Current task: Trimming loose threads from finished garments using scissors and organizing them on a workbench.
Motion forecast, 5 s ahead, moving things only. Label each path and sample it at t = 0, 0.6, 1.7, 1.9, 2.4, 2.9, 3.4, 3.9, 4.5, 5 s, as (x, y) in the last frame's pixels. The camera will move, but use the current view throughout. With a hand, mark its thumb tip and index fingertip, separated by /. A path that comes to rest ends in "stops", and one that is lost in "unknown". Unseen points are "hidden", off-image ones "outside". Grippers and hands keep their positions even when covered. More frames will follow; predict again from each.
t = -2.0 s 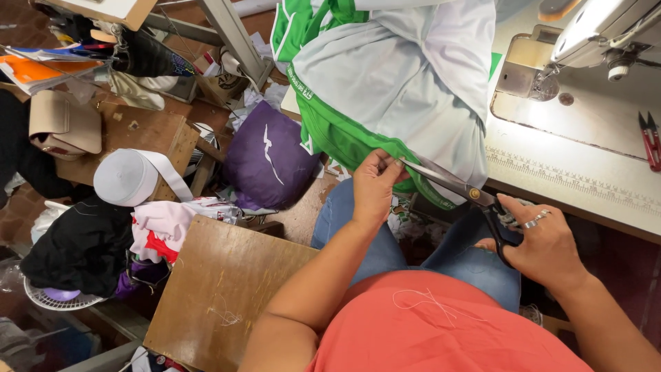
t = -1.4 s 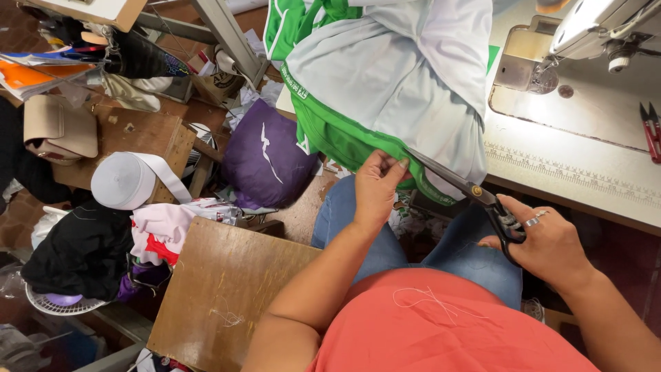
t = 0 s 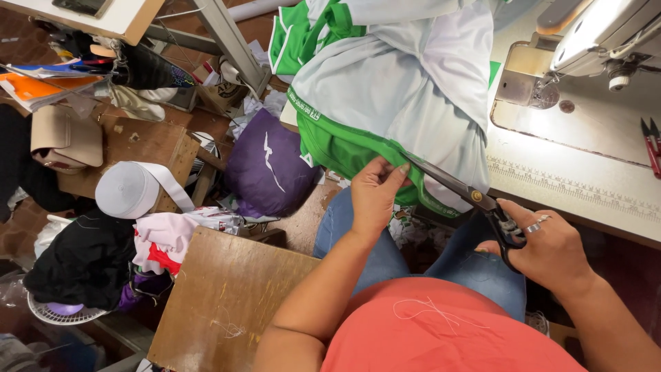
large black-handled scissors: (474, 195) (471, 196) (469, 183) (489, 157) (453, 187) (455, 194) (458, 190) (465, 194) (467, 189) (475, 147)
left hand: (406, 166)/(390, 182) (390, 155)/(384, 164) (399, 158)/(390, 173) (407, 162)/(388, 172) (369, 141)/(362, 134) (380, 152)/(368, 166) (390, 159)/(383, 167) (389, 154)/(386, 165) (397, 157)/(393, 172) (435, 174)/(424, 185)
right hand: (479, 247)/(506, 201) (476, 248)/(502, 203) (468, 233)/(490, 191) (470, 212)/(486, 193) (453, 239)/(478, 197) (457, 241)/(484, 199) (457, 238)/(487, 195) (466, 244)/(495, 201) (469, 238)/(494, 194) (459, 202)/(488, 162)

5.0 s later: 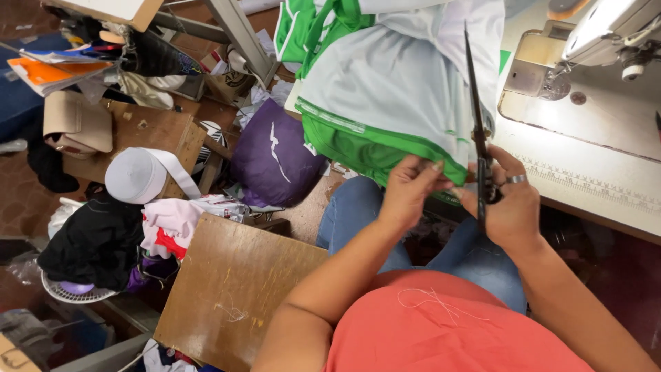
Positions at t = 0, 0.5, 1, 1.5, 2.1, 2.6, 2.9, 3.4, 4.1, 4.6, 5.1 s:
large black-handled scissors: (479, 136) (503, 141) (461, 167) (461, 182) (466, 183) (468, 182) (471, 186) (474, 184) (473, 181) stops
white and green garment with printed hem: (393, 95) (401, 101) (402, 99) (404, 98) stops
left hand: (437, 164)/(427, 175) (406, 143)/(399, 173) (416, 169)/(408, 162) (391, 146)/(391, 146) (398, 151)/(390, 161) (405, 151)/(396, 160) (403, 148)/(385, 167) (400, 148)/(389, 165) (404, 148)/(385, 169) (400, 149)/(388, 166) (407, 149)/(389, 169)
right hand: (460, 192)/(492, 152) (487, 199)/(494, 184) (451, 213)/(473, 177) (460, 228)/(489, 184) (462, 231)/(492, 185) (465, 234)/(495, 186) (471, 236)/(500, 190) (469, 236)/(500, 187) stops

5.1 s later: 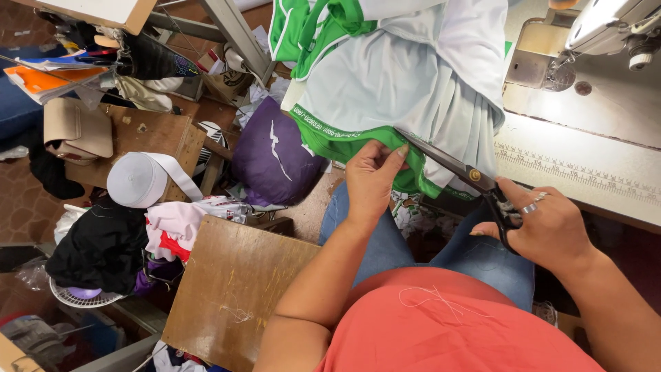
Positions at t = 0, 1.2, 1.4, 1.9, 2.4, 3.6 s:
large black-handled scissors: (473, 175) (481, 172) (511, 136) (586, 122) (616, 205) (651, 164)
white and green garment with printed hem: (403, 95) (402, 93) (400, 100) (431, 101) (427, 113) (440, 98)
left hand: (404, 149)/(386, 169) (401, 148)/(381, 169) (433, 164)/(419, 160) (347, 125)/(355, 120) (281, 87)/(279, 123) (393, 130)/(394, 109)
right hand: (473, 230)/(503, 178) (482, 221)/(507, 175) (481, 199)/(515, 155) (555, 178)/(585, 138) (584, 220)/(606, 187) (619, 210)/outside

